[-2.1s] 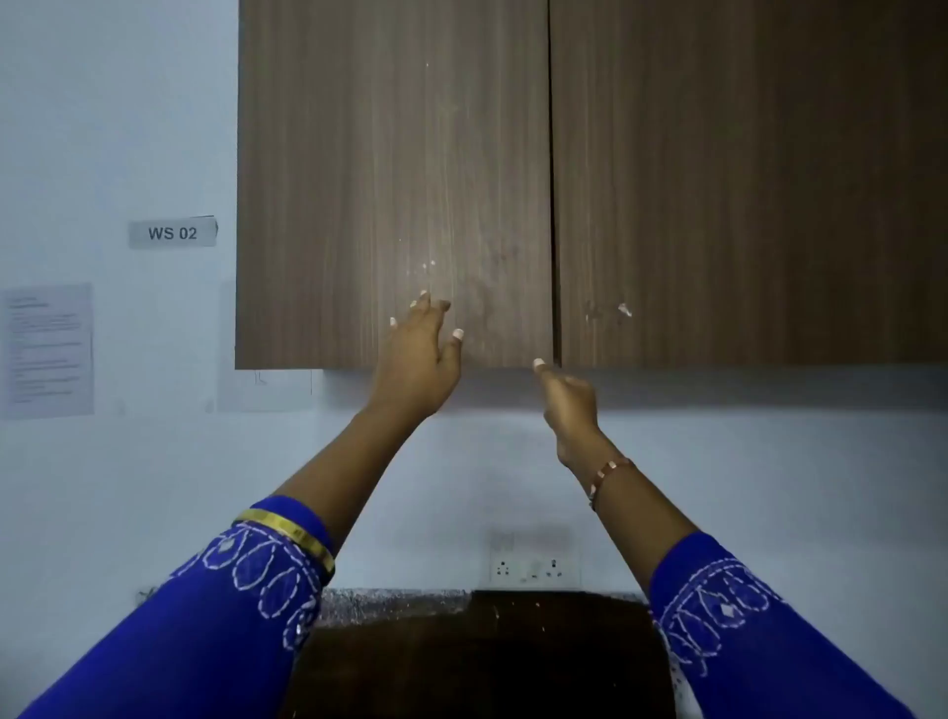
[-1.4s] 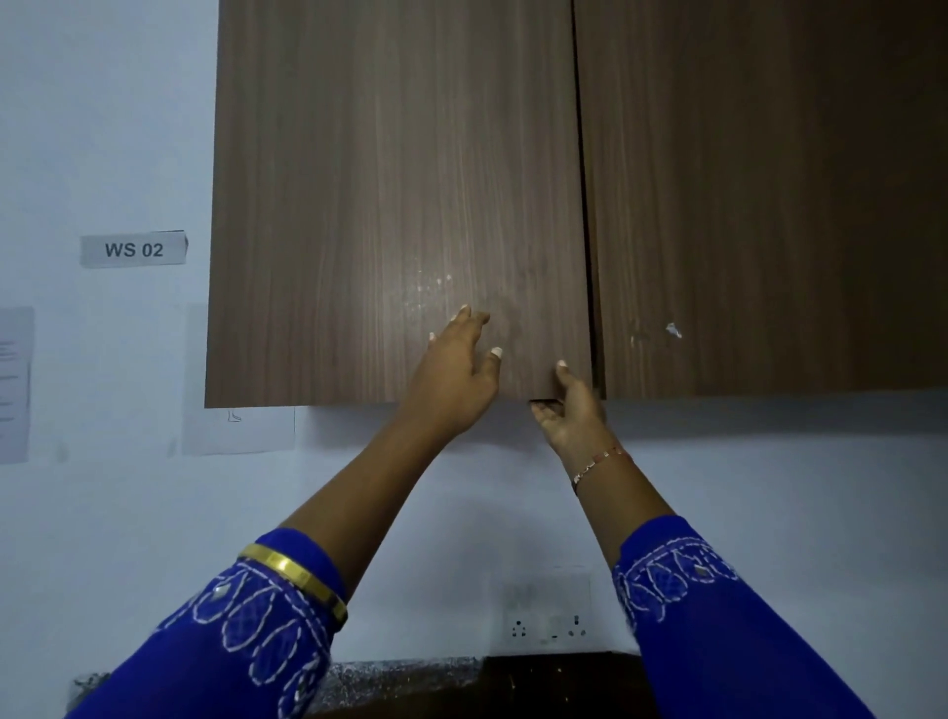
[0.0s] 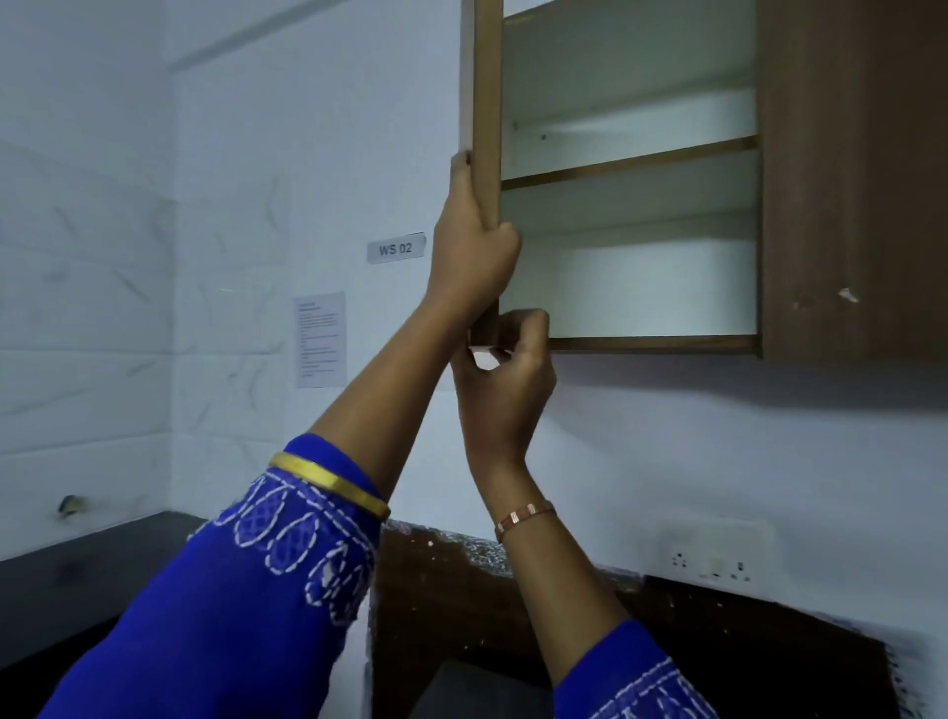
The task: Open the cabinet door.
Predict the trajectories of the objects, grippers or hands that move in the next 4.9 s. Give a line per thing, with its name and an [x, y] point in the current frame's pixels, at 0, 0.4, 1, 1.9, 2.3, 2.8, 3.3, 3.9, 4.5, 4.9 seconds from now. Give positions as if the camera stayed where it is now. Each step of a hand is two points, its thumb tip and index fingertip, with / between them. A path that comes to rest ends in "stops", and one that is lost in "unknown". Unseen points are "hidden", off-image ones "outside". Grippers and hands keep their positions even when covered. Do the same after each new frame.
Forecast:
wooden cabinet door: [483, 163] [321, 170] [268, 193] [352, 214] stops
wooden cabinet door: [859, 175] [859, 175] [859, 175] [859, 175] [859, 175] [859, 175] outside outside hidden hidden
left hand: [500, 230]/[476, 154] [294, 244]/[289, 197] [232, 246]/[228, 216] [603, 343]/[601, 272] [755, 354]/[753, 303] [758, 321]/[744, 286] [816, 254]/[821, 254] outside unknown
right hand: [457, 332]/[486, 332] [273, 348]/[303, 311] [241, 348]/[261, 317] [661, 395]/[671, 366] [811, 378]/[836, 318] [794, 364]/[814, 292] [832, 362]/[852, 287] outside outside unknown

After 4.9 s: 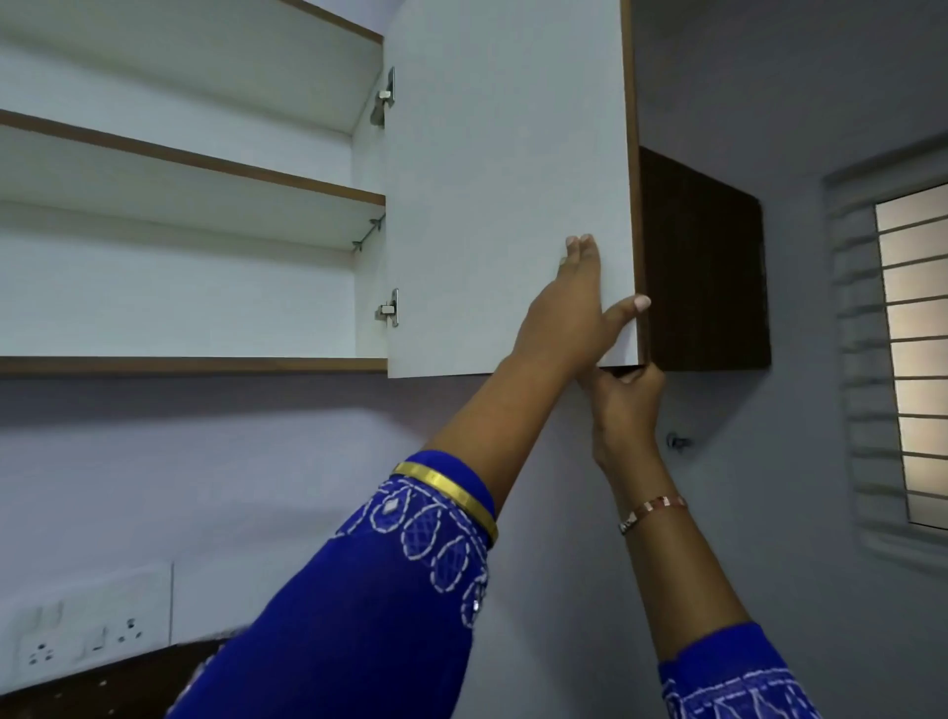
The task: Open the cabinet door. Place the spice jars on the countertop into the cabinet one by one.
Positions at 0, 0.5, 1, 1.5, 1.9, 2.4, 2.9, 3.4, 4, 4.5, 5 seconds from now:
wooden cabinet door: [512, 175] [498, 223] [465, 314] [465, 314] hidden hidden hidden hidden hidden hidden hidden
left hand: [644, 293]/[586, 227] [565, 328]/[546, 294] [250, 512]/[261, 463] outside outside unknown
right hand: [570, 349]/[597, 327] [563, 361]/[568, 354] [296, 519]/[320, 485] outside outside unknown

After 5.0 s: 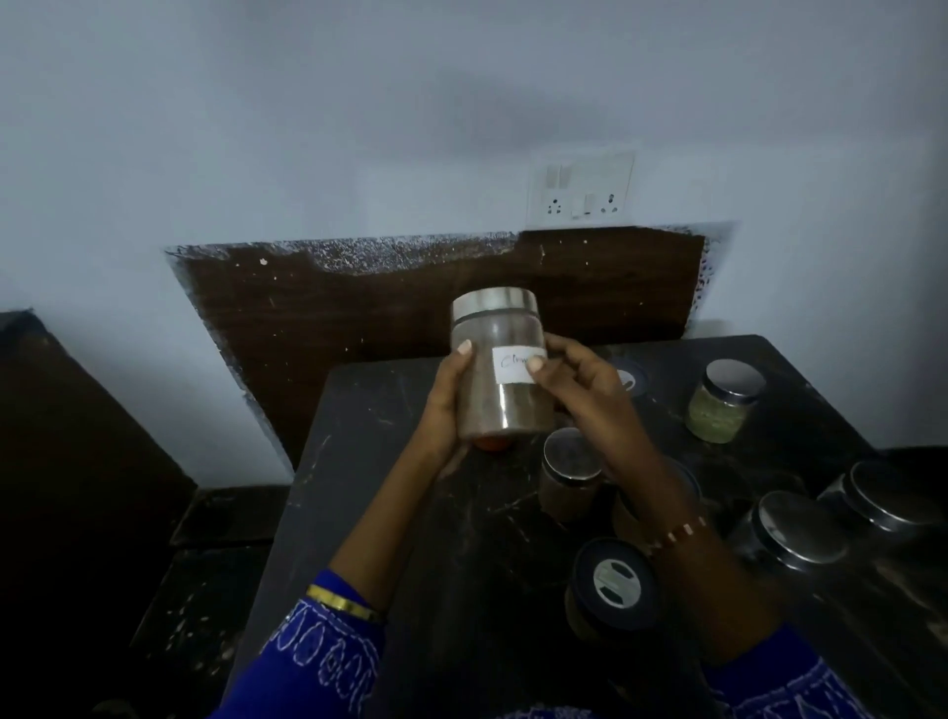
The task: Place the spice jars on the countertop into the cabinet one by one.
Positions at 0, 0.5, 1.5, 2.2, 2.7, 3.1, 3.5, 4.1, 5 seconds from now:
silver-lidded cinnamon jar: [501, 365] [465, 101] outside outside stops
silver-lidded cinnamon jar: [569, 473] [569, 473] [569, 473] [569, 473] [569, 473] [569, 473] [566, 471] [554, 444] [523, 348]
left hand: [504, 358]/[520, 352] [427, 67]/[447, 99] outside outside outside [480, 283]/[492, 254] [534, 427]/[541, 410] [559, 491]/[535, 437] [490, 337]/[530, 345]
right hand: [533, 360]/[529, 334] [485, 136]/[506, 79] outside outside outside [575, 307]/[580, 260] [569, 474]/[585, 422] [535, 440]/[574, 396] [521, 386]/[556, 324]

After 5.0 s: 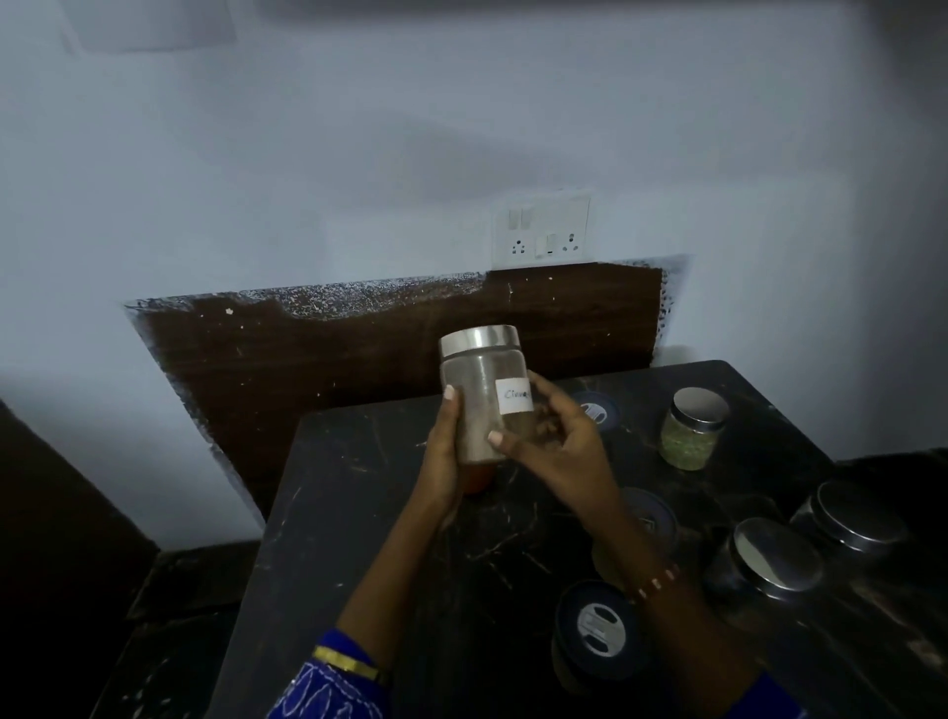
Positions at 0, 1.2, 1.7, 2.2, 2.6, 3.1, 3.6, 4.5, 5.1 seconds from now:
silver-lidded cinnamon jar: [489, 394] outside outside outside outside outside stops
gray-lidded garam masala jar: [597, 640] [597, 640] [597, 640] [597, 640] [597, 640] [597, 640] [597, 640] [561, 572] [506, 476]
left hand: [456, 385]/[497, 389] outside outside outside outside outside [542, 379]/[546, 349] [529, 534]/[546, 528] [493, 471]/[478, 447]
right hand: [490, 433]/[521, 368] outside outside outside outside [498, 5]/outside [602, 396]/[601, 369] [560, 571]/[565, 505] [522, 453]/[538, 436]

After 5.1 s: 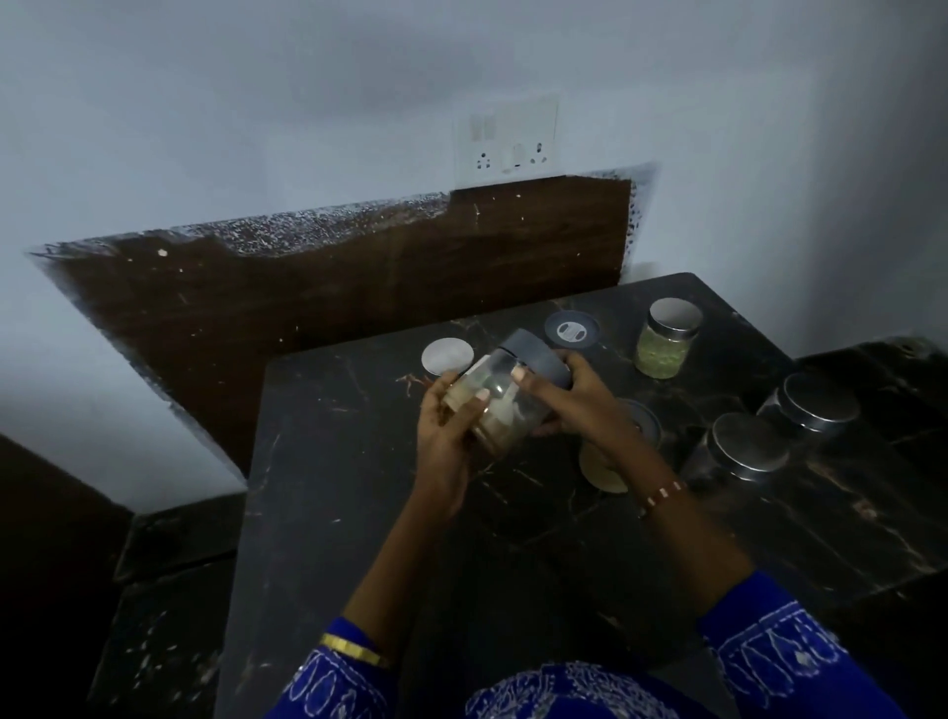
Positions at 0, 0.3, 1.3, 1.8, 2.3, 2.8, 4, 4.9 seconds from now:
gray-lidded garam masala jar: [505, 393] [487, 371] outside outside outside outside hidden hidden
gray-lidded coriander powder jar: [619, 446] [619, 446] [619, 446] [619, 446] [619, 446] [619, 446] [619, 446] [620, 368]
left hand: [490, 391]/[470, 370] [423, 368]/[466, 368] outside outside outside outside [597, 332]/[603, 314] [558, 361]/[592, 368]
right hand: [517, 371]/[529, 354] [515, 374]/[534, 323] outside outside outside outside [623, 383]/[633, 344] [650, 350]/[644, 310]

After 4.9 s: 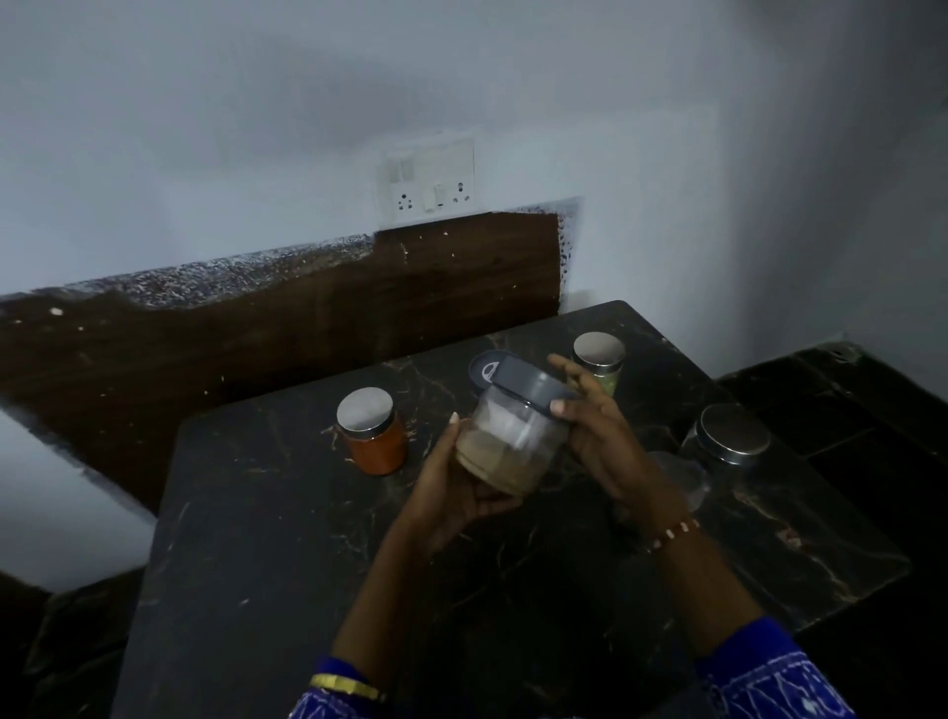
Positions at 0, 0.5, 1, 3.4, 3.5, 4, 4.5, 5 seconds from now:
gray-lidded coriander powder jar: [514, 427] [546, 388] [522, 372] outside outside outside outside outside
left hand: [459, 418]/[498, 421] [485, 397]/[490, 380] [493, 391]/[487, 377] outside outside outside outside outside
right hand: [546, 405]/[544, 359] [566, 372]/[547, 365] [544, 357]/[528, 348] outside outside outside outside outside

